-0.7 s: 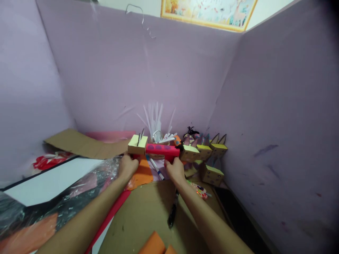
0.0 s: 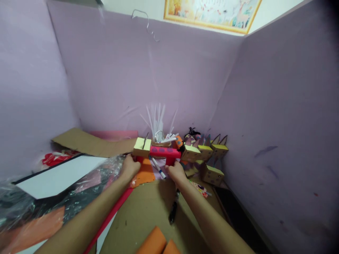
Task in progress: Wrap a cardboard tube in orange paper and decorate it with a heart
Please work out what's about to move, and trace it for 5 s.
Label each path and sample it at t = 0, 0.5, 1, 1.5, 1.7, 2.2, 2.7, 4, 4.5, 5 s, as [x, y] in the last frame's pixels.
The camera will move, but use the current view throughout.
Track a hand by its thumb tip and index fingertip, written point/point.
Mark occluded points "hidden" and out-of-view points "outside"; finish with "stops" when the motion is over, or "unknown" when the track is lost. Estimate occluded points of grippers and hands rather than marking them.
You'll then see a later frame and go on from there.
long orange paper tube: [151, 243] [151, 243] [151, 243] outside outside outside outside outside outside outside
short orange paper tube: [172, 249] [172, 249] [172, 249] [172, 249] [172, 249] outside [188, 245] outside stops
patterned glue gun with cord: [200, 188] [200, 188] [200, 188] [197, 197] [196, 195] [201, 201] stops
white sheet: [61, 176] [61, 176] [61, 176] [61, 176] [61, 176] [61, 176] [61, 176] [63, 170] [31, 142] [42, 175]
clear plastic bag: [64, 200] [64, 200] [64, 200] [64, 200] [64, 200] [64, 200] [64, 200] [64, 200] [64, 200] [39, 222]
left hand: [141, 156]/[138, 155] [145, 185]/[144, 170] outside outside outside outside outside [37, 189]/[46, 184] outside [98, 210]/[105, 188]
right hand: [165, 164]/[167, 162] [190, 201]/[187, 183] outside outside outside outside outside/[184, 240] outside outside outside

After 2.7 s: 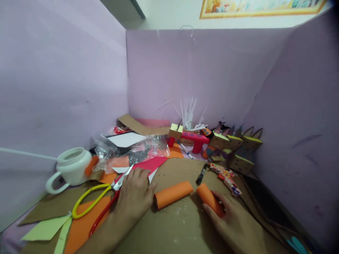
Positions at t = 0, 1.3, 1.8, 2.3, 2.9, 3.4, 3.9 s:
long orange paper tube: [174, 194] [169, 193] [169, 194] [173, 208] [179, 219] [177, 204] [168, 181]
white sheet: [127, 140] [128, 134] [122, 112] [121, 132] stops
clear plastic bag: [130, 152] [130, 152] [130, 152] [127, 151] [123, 148] stops
red paper sheet: [147, 167] [147, 167] [147, 167] [147, 167] [135, 174] stops
left hand: [152, 182]/[150, 177] [122, 137]/[122, 138] [102, 115]/[103, 115] [151, 157]/[153, 147] [155, 156]/[154, 152] [177, 211]/[176, 189] [163, 186]/[162, 176]
right hand: [207, 204]/[208, 193] [177, 205]/[164, 186] [179, 207]/[165, 190] [174, 211]/[165, 203] [184, 222]/[171, 213] [194, 209]/[183, 196] [210, 203]/[209, 188]

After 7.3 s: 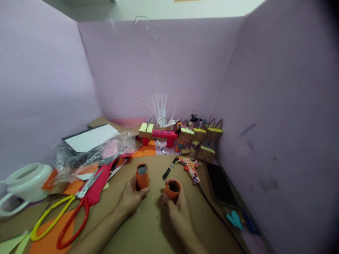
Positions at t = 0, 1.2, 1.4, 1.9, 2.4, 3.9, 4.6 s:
long orange paper tube: [142, 177] [158, 184] [161, 184] [145, 169] [144, 167] [141, 169] [138, 173]
short orange paper tube: [173, 190] [162, 194] [165, 194] [171, 185] [173, 186] [167, 190] [166, 191]
left hand: [149, 186]/[147, 178] [156, 196]/[158, 183] [157, 200]/[159, 184] [143, 179]/[142, 166] [144, 179]/[137, 161] [139, 175]/[131, 165] [156, 210]/[158, 213]
right hand: [165, 193]/[169, 183] [160, 195]/[162, 177] [160, 194]/[165, 177] [165, 187]/[171, 177] [166, 193]/[176, 175] [164, 190]/[166, 183] [164, 191]/[166, 185]

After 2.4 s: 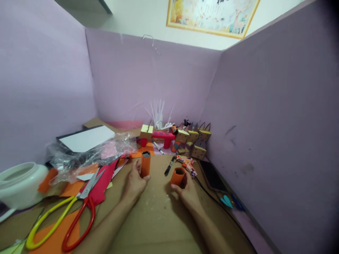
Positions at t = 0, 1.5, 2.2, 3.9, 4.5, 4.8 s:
long orange paper tube: [146, 165] [144, 167] [142, 171] stops
short orange paper tube: [177, 178] [174, 180] [174, 182] [165, 167] [159, 165] [157, 165]
clear plastic bag: [93, 156] [93, 156] [93, 156] [93, 156] [93, 156] [104, 149]
brown cardboard tube: hidden hidden hidden [84, 218] [131, 210] [131, 210]
left hand: [148, 176]/[140, 159] [144, 171]/[135, 163] [165, 200]/[166, 203] [84, 232]/[88, 215] [81, 162]/[77, 157] [76, 172]/[94, 147]
right hand: [172, 185]/[178, 169] [172, 180]/[171, 176] [171, 181]/[170, 178] [163, 169]/[169, 161] [150, 155]/[153, 153] [136, 162]/[137, 158]

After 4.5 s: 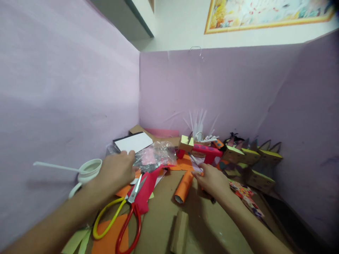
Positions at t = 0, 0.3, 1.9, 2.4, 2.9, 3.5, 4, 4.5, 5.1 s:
white sheet: [134, 143] [135, 142] [144, 127] stops
clear plastic bag: [144, 157] [148, 155] [156, 133] stops
red and yellow scissors: [131, 198] [131, 198] [131, 198] [131, 198] [131, 198] [131, 198] [132, 200] [124, 176] [126, 175]
large notched orange paper: [123, 190] [123, 190] [121, 183] [118, 171] [191, 208] outside outside outside [240, 223]
left hand: [135, 167]/[131, 161] [127, 173]/[139, 151] [132, 171]/[132, 167] [131, 151]/[128, 150] [183, 189]/[180, 178] [215, 252]/[211, 227] [132, 215]/[131, 205] [128, 188]/[129, 189] [174, 175]/[178, 170]
right hand: [196, 171]/[198, 169] [181, 176]/[181, 171] outside/[204, 243] unknown

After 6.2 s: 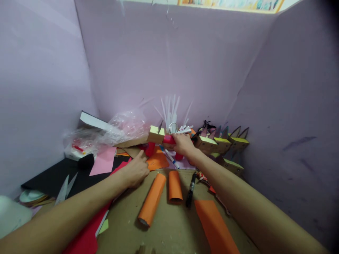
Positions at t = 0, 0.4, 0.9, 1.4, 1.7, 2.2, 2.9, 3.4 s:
short orange paper tube: [175, 187] [175, 187] [175, 187] [175, 187] [174, 187] [196, 218] [202, 242] outside
brown cardboard tube: [144, 250] [144, 250] [144, 250] [144, 250] [144, 250] [144, 250] [130, 218] [120, 235]
small orange paper scrap: [157, 161] [157, 161] [152, 180] [143, 179] [136, 179] [141, 169] [139, 174] [139, 174]
left hand: [141, 178]/[142, 175] [141, 176]/[142, 174] [128, 189]/[132, 192] unknown
right hand: [168, 144]/[172, 139] [168, 144]/[171, 138] [169, 144]/[170, 137] [167, 186]/[170, 172] [171, 203]/[167, 187] [186, 231]/[183, 211] outside/[201, 246] outside/[217, 235]

